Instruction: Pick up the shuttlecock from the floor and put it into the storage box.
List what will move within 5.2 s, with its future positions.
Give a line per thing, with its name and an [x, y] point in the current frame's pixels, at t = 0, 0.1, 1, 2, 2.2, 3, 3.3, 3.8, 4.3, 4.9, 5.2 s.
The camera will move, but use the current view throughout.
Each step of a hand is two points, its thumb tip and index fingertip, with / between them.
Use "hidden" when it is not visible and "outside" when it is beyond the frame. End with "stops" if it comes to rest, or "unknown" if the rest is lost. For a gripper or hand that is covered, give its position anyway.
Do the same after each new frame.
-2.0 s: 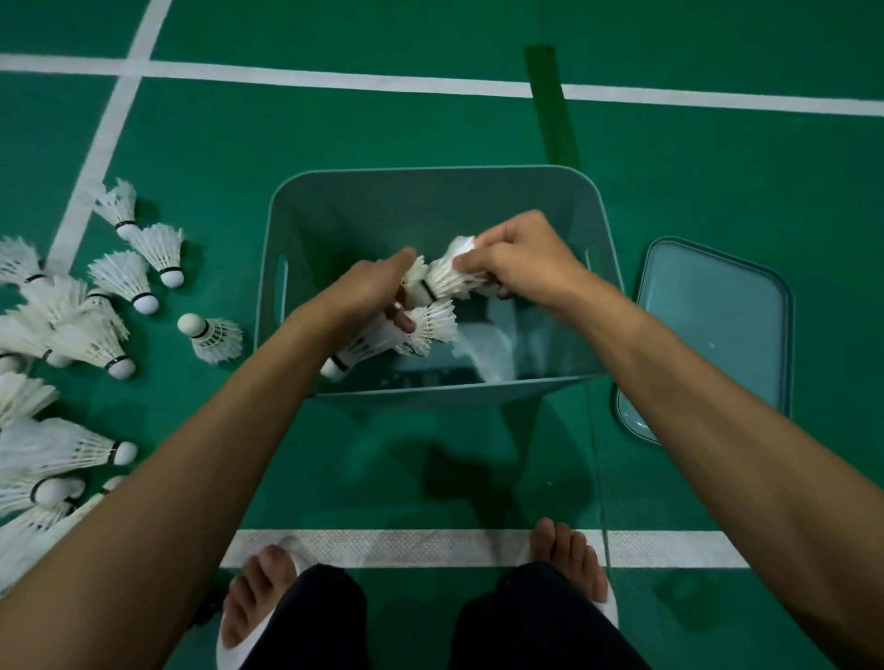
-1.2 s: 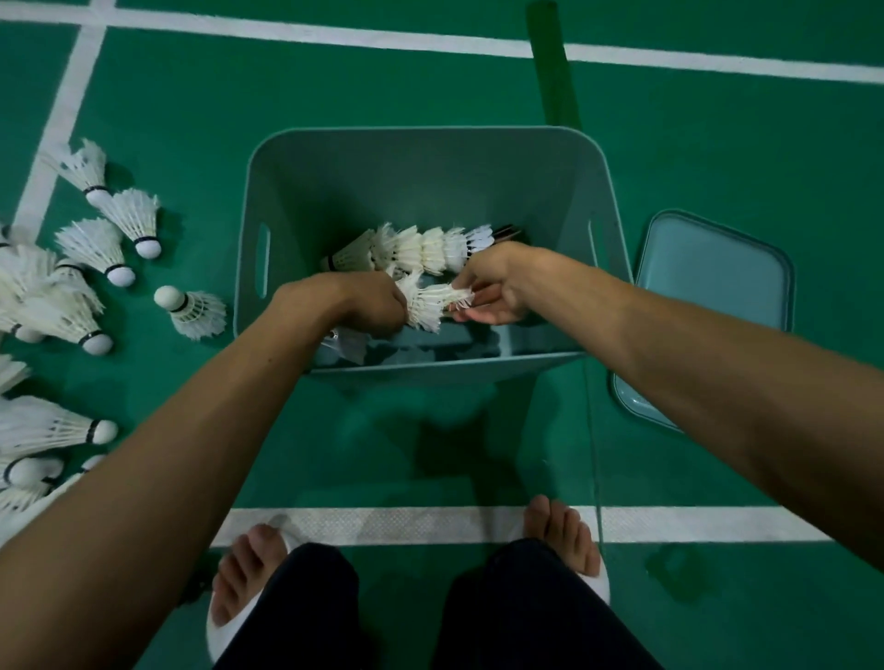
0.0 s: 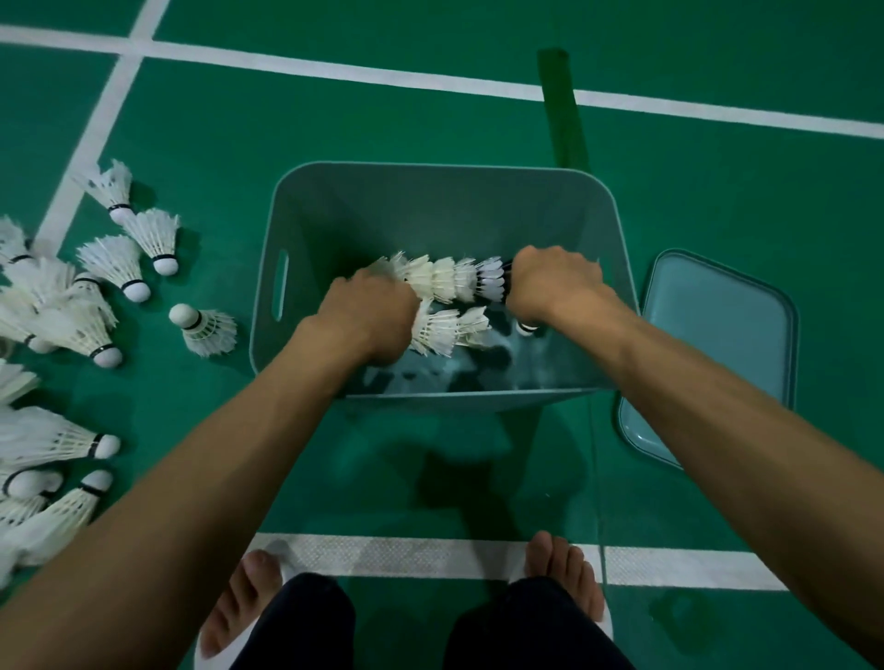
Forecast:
white feather shuttlecock: [204, 329] [204, 329] [204, 329] [200, 338] [201, 345] [224, 121] [516, 176] [507, 310] [510, 322] [514, 335] [495, 325]
white feather shuttlecock: [80, 332] [80, 332] [80, 332] [61, 314] [77, 286] [184, 96] [458, 181] [424, 263] [427, 278] [423, 315] [425, 304]
white feather shuttlecock: [86, 294] [86, 294] [86, 294] [86, 294] [91, 287] [225, 217] [433, 252] [395, 295] [391, 307] [382, 330] [385, 322]
left hand: [393, 320]/[405, 323] [391, 334]/[415, 333] [357, 298]/[410, 295] [115, 299]/[0, 310] [128, 283]/[55, 280] [168, 155]/[206, 146] [436, 199]/[443, 203] [425, 236]/[418, 268] [427, 256]/[415, 283] [421, 294]/[407, 319] [417, 286]/[415, 315]
right hand: [533, 298]/[530, 288] [527, 302]/[528, 300] [498, 271]/[492, 279] [178, 335]/[173, 322] [163, 322]/[157, 301] [225, 133]/[242, 112] [503, 174]/[504, 179] [528, 284]/[521, 276] [515, 306]/[507, 283] [526, 320]/[524, 315] [508, 320]/[510, 311]

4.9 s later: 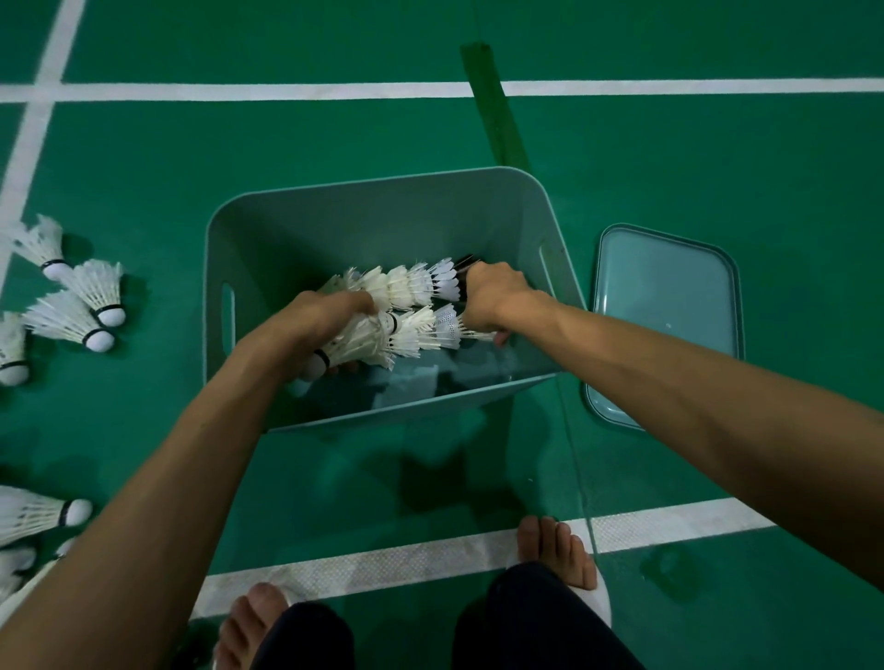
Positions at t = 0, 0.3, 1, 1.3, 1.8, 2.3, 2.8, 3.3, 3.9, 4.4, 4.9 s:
white feather shuttlecock: [474, 332] [455, 324] stops
white feather shuttlecock: [380, 327] [380, 317] [384, 245] [388, 246] [354, 387] [331, 392] [331, 392] [334, 398] hidden hidden hidden
white feather shuttlecock: [343, 348] [344, 340] [374, 289] [364, 301] [292, 284] [309, 315] [341, 322] [382, 377] [356, 386] stops
left hand: [374, 308]/[365, 333] [369, 300]/[372, 328] [383, 232]/[384, 250] [394, 274]/[393, 275] [324, 185]/[299, 219] [323, 227]/[299, 242] [321, 220]/[380, 293] [321, 376]/[326, 391] [302, 385]/[326, 397] [317, 395]/[335, 396] [314, 379]/[327, 384]
right hand: [482, 315]/[480, 311] [466, 318]/[468, 308] [383, 240]/[403, 260] [407, 257]/[409, 243] [361, 380]/[368, 360] [360, 345]/[350, 358] [341, 292]/[347, 305] [383, 373]/[401, 363] [364, 383]/[374, 374] [365, 366]/[376, 386] [383, 367]/[383, 387]

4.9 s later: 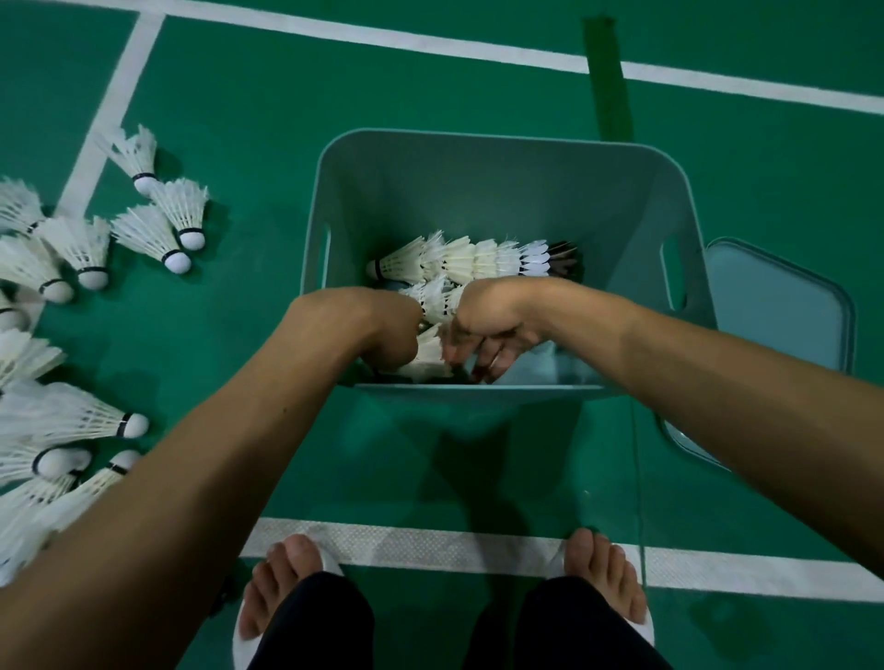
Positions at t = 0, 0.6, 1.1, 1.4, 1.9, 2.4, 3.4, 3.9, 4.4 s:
white feather shuttlecock: [151, 236] [151, 236] [151, 236] [151, 236] [169, 279] [394, 99] [524, 253] [484, 264] [457, 240]
white feather shuttlecock: [184, 211] [184, 211] [184, 211] [192, 235] [207, 278] [432, 193] [540, 316] [532, 318] [465, 351]
white feather shuttlecock: [82, 250] [82, 250] [82, 250] [82, 250] [147, 280] [315, 103] [468, 243] [445, 251] [429, 233]
white feather shuttlecock: [33, 268] [33, 268] [33, 268] [33, 268] [74, 247] [103, 258] stops
left hand: [389, 343]/[397, 351] [224, 277]/[228, 253] [118, 315]/[38, 280] [118, 273]/[48, 200] [160, 300]/[122, 274] [374, 151]/[328, 88] [518, 294]/[489, 255] [516, 286]/[473, 281] [477, 259]/[448, 261]
right hand: [457, 345]/[455, 366] [301, 259]/[313, 235] [168, 253]/[175, 219] [154, 239]/[108, 176] [172, 266]/[163, 258] [427, 171]/[428, 144] [534, 296]/[549, 278] [528, 292]/[537, 273] [482, 340]/[498, 333]

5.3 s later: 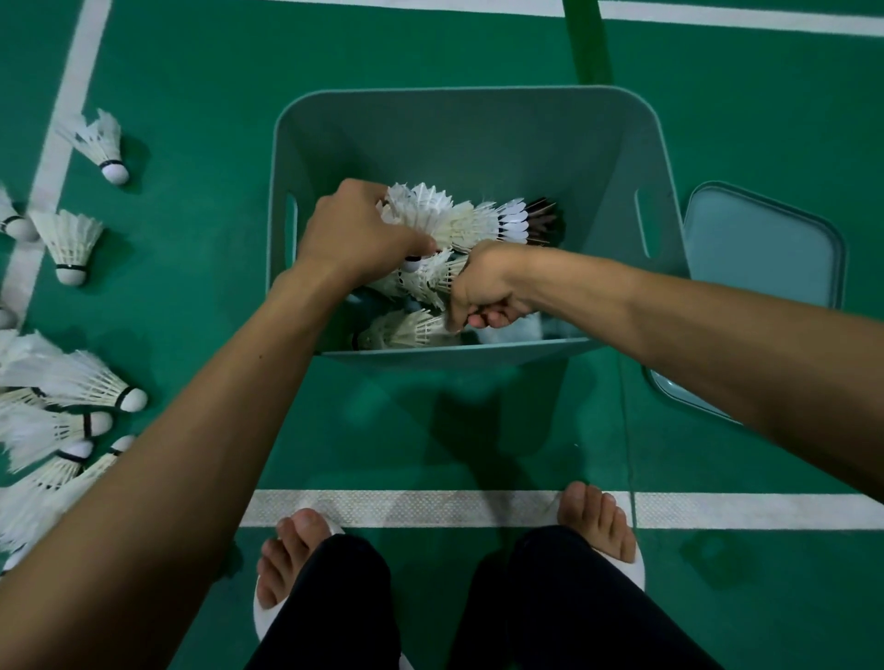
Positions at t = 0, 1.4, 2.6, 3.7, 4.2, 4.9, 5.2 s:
white feather shuttlecock: [416, 217] [477, 318] [459, 321] [459, 321] hidden hidden hidden
white feather shuttlecock: [389, 214] [419, 267] [484, 245] [481, 319] hidden hidden hidden
white feather shuttlecock: [90, 380] [90, 380] [90, 380] [90, 380] [90, 380] [75, 384] [116, 359]
white feather shuttlecock: [58, 427] [58, 427] [58, 427] [58, 427] [58, 427] [58, 427] [123, 403]
left hand: [440, 241]/[409, 239] [427, 332]/[409, 309] [489, 294]/[487, 191] [389, 298]/[417, 308] [164, 288]/[190, 274] [47, 437]/outside [75, 415]/[69, 415]
right hand: [457, 332]/[461, 325] [494, 307]/[508, 304] [485, 232]/[489, 238] [500, 305]/[520, 303] [300, 231]/[310, 242] [46, 402]/outside [110, 386]/[122, 374]

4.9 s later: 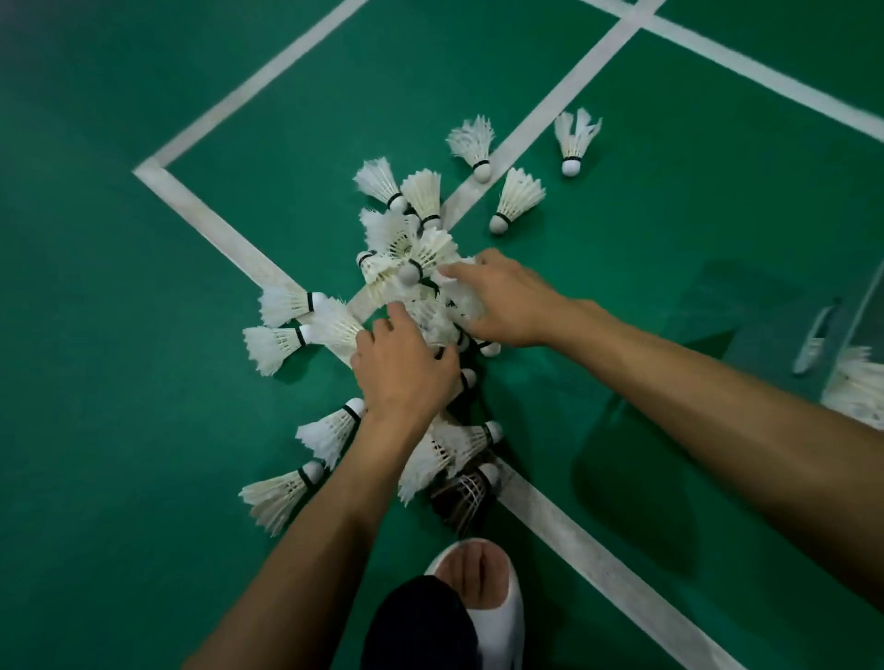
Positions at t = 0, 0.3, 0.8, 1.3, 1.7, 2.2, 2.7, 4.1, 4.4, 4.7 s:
white feather shuttlecock: [470, 311] [506, 312] [792, 194] outside outside outside outside outside stops
white feather shuttlecock: [439, 325] [492, 348] [728, 254] outside outside outside outside [874, 466] outside outside
left hand: [448, 343]/[399, 315] [479, 341]/[465, 334] [700, 315]/[710, 278] outside outside [883, 470]/[871, 421] outside/[883, 460] outside outside outside
right hand: [468, 318]/[447, 268] [507, 335]/[526, 333] [793, 242]/[816, 254] outside outside outside outside outside outside outside

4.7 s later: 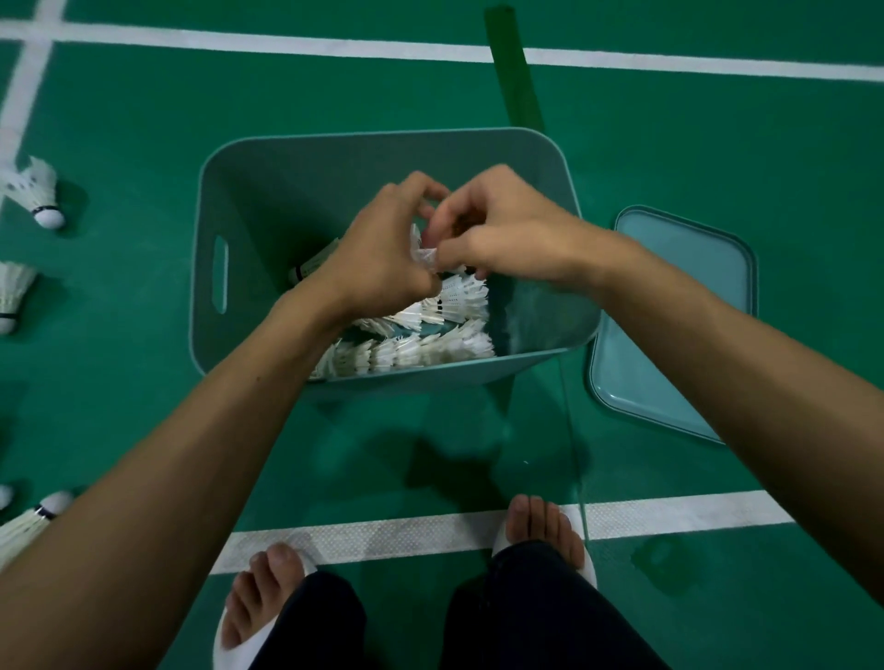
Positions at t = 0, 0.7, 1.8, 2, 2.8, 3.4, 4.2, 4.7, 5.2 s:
white feather shuttlecock: [423, 251] [431, 247] [299, 234] [301, 237] [288, 246] stops
nested white shuttlecocks: hidden hidden hidden hidden hidden hidden [12, 632] [38, 612] outside
left hand: [446, 288]/[450, 215] [435, 279]/[421, 249] [320, 312]/[316, 262] [322, 314]/[319, 269] [321, 303]/[327, 280] [134, 253]/[154, 253] outside outside/[40, 655] outside
right hand: [436, 264]/[431, 264] [454, 260]/[466, 249] [310, 225]/[318, 222] [315, 228]/[329, 228] [340, 218]/[342, 225] [212, 194]/[210, 211] [27, 586]/outside [86, 586]/[26, 569] outside

